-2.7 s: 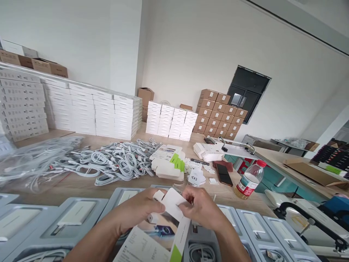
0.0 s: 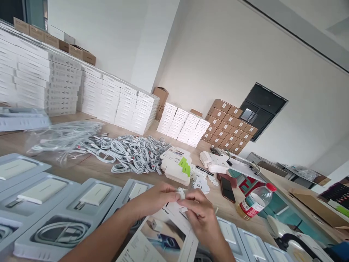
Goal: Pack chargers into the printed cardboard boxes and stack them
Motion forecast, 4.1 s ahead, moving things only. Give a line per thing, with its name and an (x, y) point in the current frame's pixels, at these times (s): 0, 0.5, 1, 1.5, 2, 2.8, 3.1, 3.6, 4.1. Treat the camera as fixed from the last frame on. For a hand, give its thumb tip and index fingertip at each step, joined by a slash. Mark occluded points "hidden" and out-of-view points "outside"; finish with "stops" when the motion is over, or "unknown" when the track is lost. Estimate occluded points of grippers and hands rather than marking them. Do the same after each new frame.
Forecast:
white and green printed charger box: (161, 237) (162, 244) (161, 245) (161, 245) (162, 239) (170, 230) (169, 230) (170, 227) (171, 227)
small plastic hang tab: (181, 194) (181, 211) (180, 211) (179, 207) (178, 197) hidden hidden hidden hidden
right hand: (189, 204)/(179, 201) (185, 205)/(183, 201) (185, 206)/(183, 204) (188, 203)/(189, 205) (214, 198)/(209, 198) (197, 194)/(193, 192) (193, 200)/(186, 199) stops

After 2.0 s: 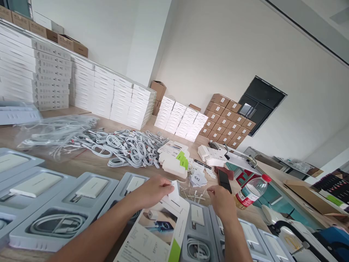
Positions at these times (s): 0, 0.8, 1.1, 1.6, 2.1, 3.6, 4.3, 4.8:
white and green printed charger box: (157, 229) (165, 221) (165, 221) (165, 218) (166, 218) (170, 218) (173, 220) (170, 204)
left hand: (173, 187)/(160, 190) (170, 188)/(175, 175) (169, 186)/(172, 186) (171, 183)/(174, 182) (177, 185)/(177, 183) (179, 186)/(178, 187) (181, 184)/(179, 184) (167, 162)/(187, 181)
right hand: (209, 190)/(205, 191) (192, 186)/(189, 185) (189, 192)/(181, 191) (188, 192)/(180, 192) (188, 190)/(180, 189) (190, 189)/(191, 180) (195, 185)/(195, 185) (201, 177)/(202, 173)

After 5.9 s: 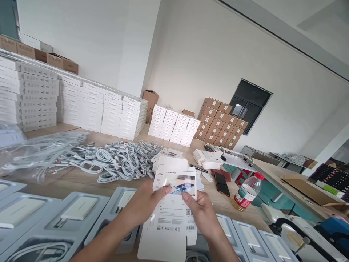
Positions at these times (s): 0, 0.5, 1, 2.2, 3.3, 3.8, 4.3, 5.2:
white and green printed charger box: (170, 210) (175, 203) (167, 213) (160, 224) (160, 225) (158, 218) (156, 217) (160, 233)
left hand: (172, 186)/(174, 187) (169, 180)/(160, 160) (165, 180)/(166, 166) (167, 195)/(177, 187) (168, 196)/(175, 183) (165, 184)/(169, 176) (163, 182)/(168, 175) (171, 203)/(176, 193)
right hand: (186, 194)/(177, 191) (192, 189)/(193, 171) (193, 188)/(185, 182) (186, 193)/(186, 197) (185, 196)/(183, 202) (188, 193)/(180, 185) unknown

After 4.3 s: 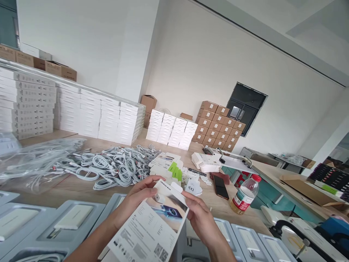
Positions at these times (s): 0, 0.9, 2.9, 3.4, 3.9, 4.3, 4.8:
white and green printed charger box: (152, 224) (156, 240) (150, 171) (160, 174) (168, 179) (168, 177) (163, 177)
small white paper leaflet: hidden (194, 189) (189, 192) (214, 169) (201, 169) hidden hidden
small plastic hang tab: hidden hidden hidden (135, 174) (144, 179) (143, 179) (140, 177)
left hand: (159, 187)/(165, 180) (166, 209)/(172, 198) (135, 183)/(140, 173) (146, 184)/(146, 176) (157, 189)/(157, 182) (154, 187)/(155, 180) (152, 184)/(151, 181)

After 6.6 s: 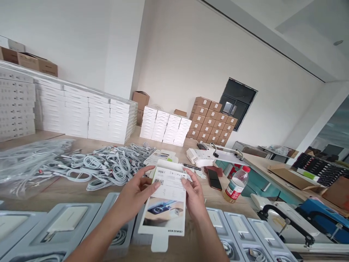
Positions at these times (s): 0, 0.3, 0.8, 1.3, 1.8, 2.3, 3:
white and green printed charger box: (166, 202) (158, 211) (147, 224) (145, 227) (147, 227) (147, 226) (149, 215)
small plastic hang tab: (160, 242) (149, 256) outside outside outside outside (133, 257)
left hand: (160, 182)/(154, 167) (157, 180)/(154, 169) (155, 187)/(158, 176) (157, 193)/(162, 182) (156, 193)/(160, 178) (154, 188)/(157, 180) (153, 180)/(154, 173)
right hand: (183, 179)/(183, 169) (180, 179)/(175, 184) (171, 187)/(170, 183) (171, 190)/(170, 190) (167, 193)/(169, 193) (172, 189)/(167, 188) (170, 184)/(167, 182)

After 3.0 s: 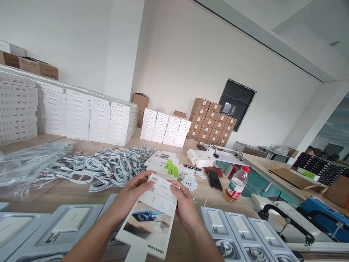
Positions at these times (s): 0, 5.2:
left hand: (155, 180)/(155, 173) outside

